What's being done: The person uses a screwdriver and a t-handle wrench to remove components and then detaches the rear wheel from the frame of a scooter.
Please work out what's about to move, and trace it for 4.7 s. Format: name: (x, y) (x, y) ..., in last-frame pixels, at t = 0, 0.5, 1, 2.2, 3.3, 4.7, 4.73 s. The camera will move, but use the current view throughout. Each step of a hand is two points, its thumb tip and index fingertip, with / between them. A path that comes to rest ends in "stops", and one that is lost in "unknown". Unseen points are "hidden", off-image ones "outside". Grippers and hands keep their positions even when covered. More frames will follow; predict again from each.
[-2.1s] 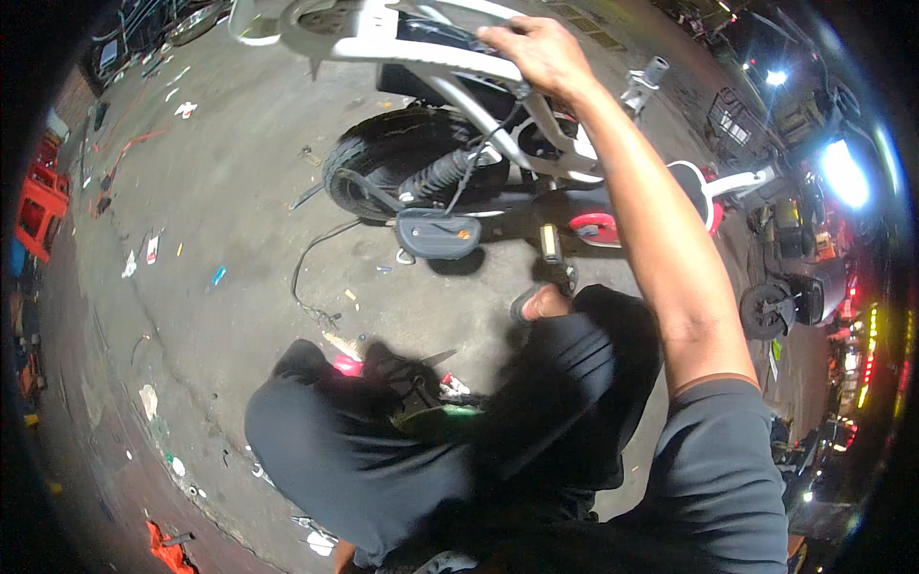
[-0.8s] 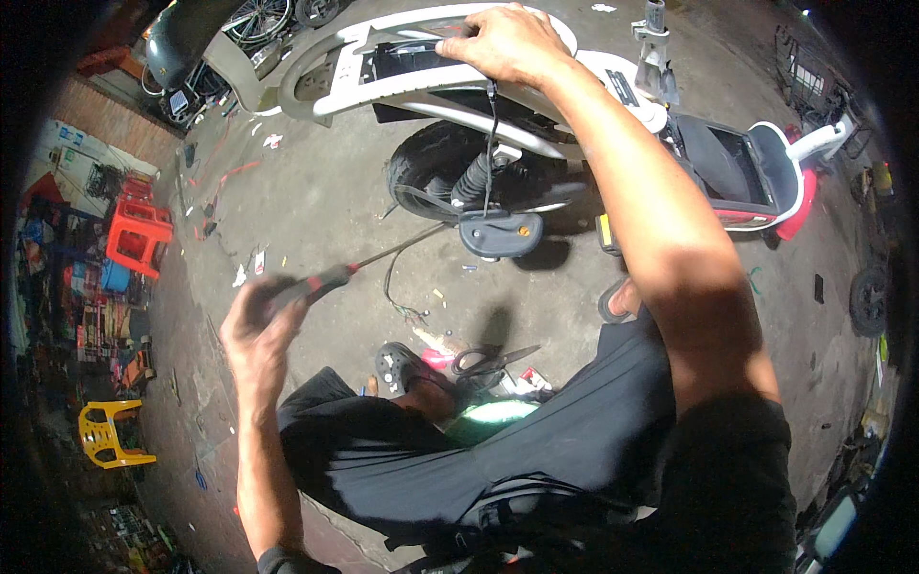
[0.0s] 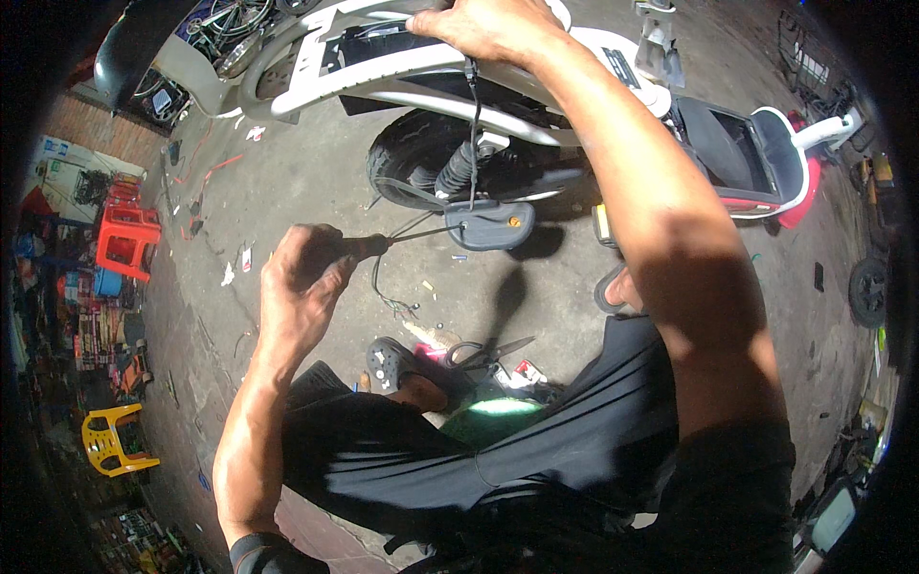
red and black screwdriver: (368, 245) (367, 242) (348, 244) (455, 181) hidden hidden hidden
left hand: (349, 262)/(339, 243) (345, 246)/(337, 233) (314, 241)/(311, 240) (493, 111)/(492, 136) (452, 150)/(431, 135) (450, 170)/(441, 120) (454, 171)/(449, 116)
right hand: (421, 24)/(445, 13) (419, 24)/(444, 11) (417, 23)/(444, 11) (423, 26)/(448, 17) (446, 154)/(448, 139) (467, 183)/(452, 166) (470, 183)/(452, 167)

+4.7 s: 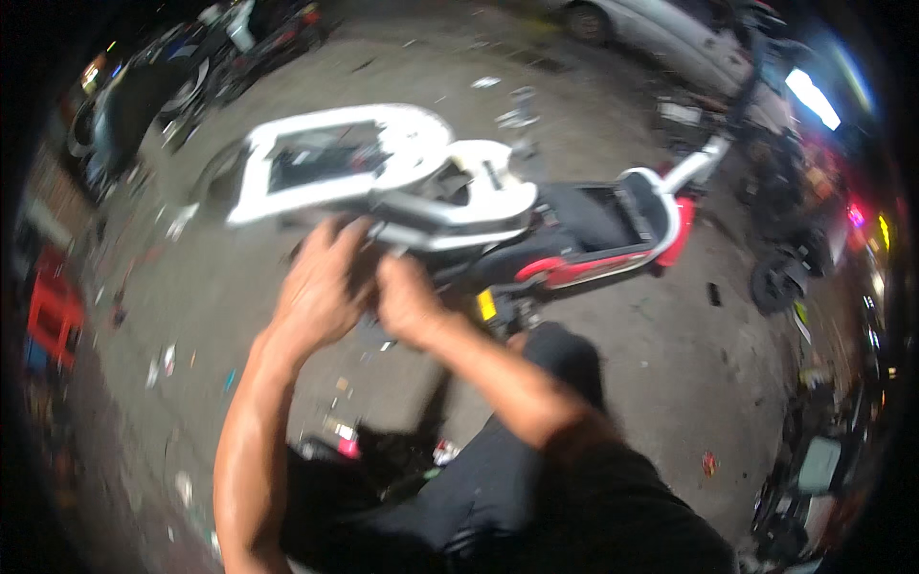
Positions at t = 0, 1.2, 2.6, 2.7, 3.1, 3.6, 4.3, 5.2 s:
red and black screwdriver: hidden hidden hidden hidden hidden (313, 314) (355, 295) (246, 339)
left hand: (363, 276)/(359, 232) (356, 261)/(350, 221) (353, 264)/(351, 223) (357, 269)/(358, 234) (353, 270)/(348, 228) (295, 282)/(286, 248) (341, 288)/(335, 251) (228, 333)/(219, 309)
right hand: (375, 285)/(360, 272) (344, 278)/(352, 233) (348, 283)/(353, 255) (349, 284)/(354, 257) (351, 290)/(343, 260) (396, 366)/(396, 347) (431, 328)/(432, 315) (427, 305)/(422, 304)

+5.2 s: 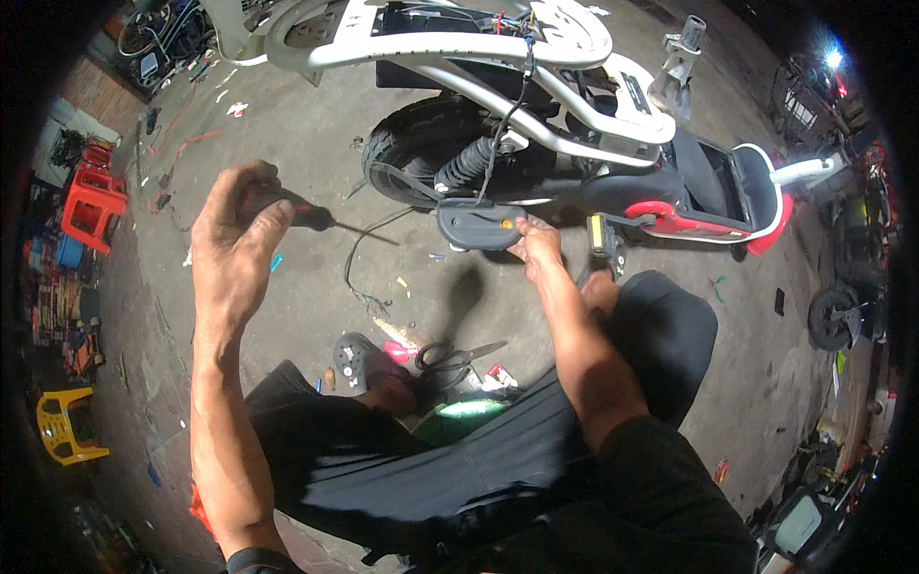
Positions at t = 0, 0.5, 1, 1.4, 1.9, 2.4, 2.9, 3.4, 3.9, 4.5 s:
red and black screwdriver: (309, 217) (486, 188) (493, 188) (496, 195) (504, 197) hidden hidden hidden hidden hidden
left hand: (285, 207)/(277, 176) (479, 196)/(474, 151) (473, 171)/(472, 128) (490, 179)/(484, 134) (495, 180)/(499, 136) (531, 145)/(530, 121) (559, 155)/(556, 120) (563, 156)/(559, 116) (543, 151)/(540, 116) (550, 137)/(537, 120)
right hand: (519, 217)/(513, 214) (507, 311)/(510, 309) (518, 228)/(519, 215) (517, 228)/(519, 218) (517, 225)/(517, 217) (508, 164)/(516, 147) (501, 168)/(509, 143) (537, 166)/(527, 151) (530, 171)/(526, 166) (555, 147)/(553, 129)

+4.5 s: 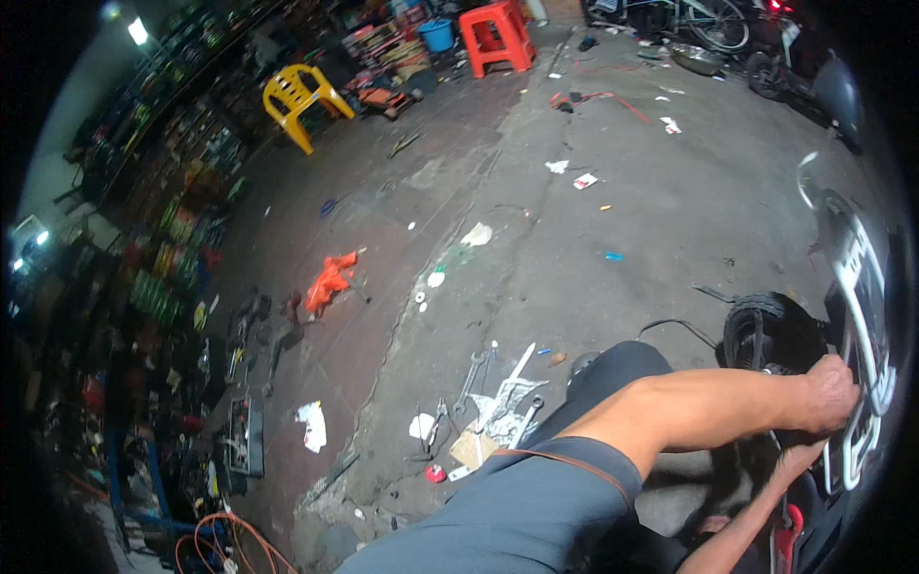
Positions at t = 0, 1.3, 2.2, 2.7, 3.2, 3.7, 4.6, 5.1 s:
left hand: (828, 426)/(833, 410) (823, 440)/(839, 425) (827, 448)/(839, 431) (827, 441)/(841, 424) (829, 430)/(839, 421) (825, 418)/(838, 400) (827, 431)/(847, 419) (825, 415)/(847, 412)
right hand: (812, 428)/(821, 416) (806, 442)/(820, 426) (800, 431)/(802, 419) (804, 435)/(806, 423) (800, 425)/(811, 408) (796, 425)/(803, 413) (805, 427)/(819, 407) (807, 418)/(817, 409)

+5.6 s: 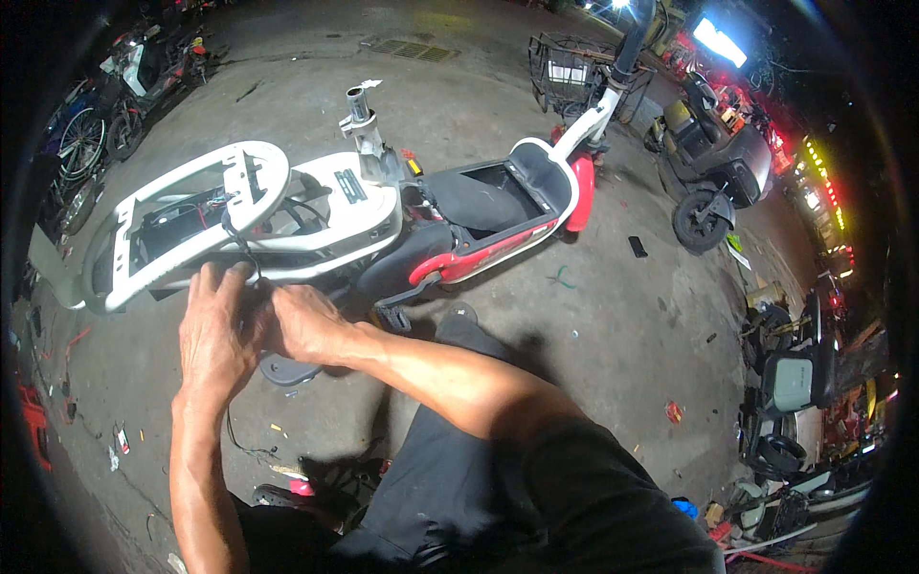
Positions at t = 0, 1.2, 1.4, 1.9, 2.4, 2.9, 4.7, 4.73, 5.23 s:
red and black screwdriver: hidden (264, 336) (251, 344) (233, 415) (215, 444) (182, 525) (264, 518) stops
dark gray footrest cover with orange dot: (289, 369) (303, 354) (300, 356) (324, 418) (353, 428) (357, 422) stops
left hand: (254, 311)/(251, 275) (229, 349)/(211, 315) (216, 345)/(195, 319) (191, 424)/(182, 406) (187, 464)/(178, 454) (180, 547)/(171, 538) outside outside outside
right hand: (264, 325)/(260, 305) (330, 334)/(326, 329) (324, 338)/(324, 330) (340, 397)/(343, 389) (341, 420)/(347, 410) (419, 376)/(420, 362) (352, 484)/(352, 477) (339, 480)/(338, 472) (326, 485)/(327, 472)

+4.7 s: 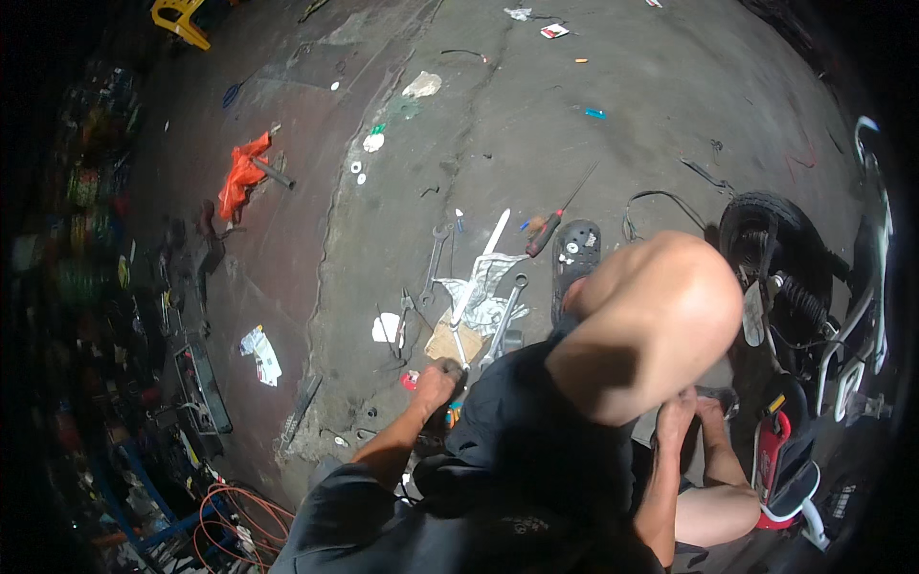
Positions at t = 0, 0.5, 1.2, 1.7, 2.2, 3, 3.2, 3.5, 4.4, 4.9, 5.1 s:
left hand: (455, 369)/(453, 369) (468, 365)/(461, 365) (472, 369)/(461, 369) (456, 436)/(447, 443) (412, 439)/(410, 443) (411, 458)/(407, 453) (423, 441)/(423, 445) (420, 441)/(418, 443) (444, 325)/(441, 324) (499, 260)/(492, 245) (508, 268)/(502, 256)
right hand: (666, 365)/(663, 357) (656, 347)/(657, 340) (569, 296)/(575, 288) (558, 296)/(566, 287) (563, 298)/(571, 287) (669, 368)/(674, 359) (678, 357)/(683, 349) (685, 349)/(691, 340) (614, 367)/(611, 363) (630, 339)/(629, 333) (639, 309)/(643, 303)

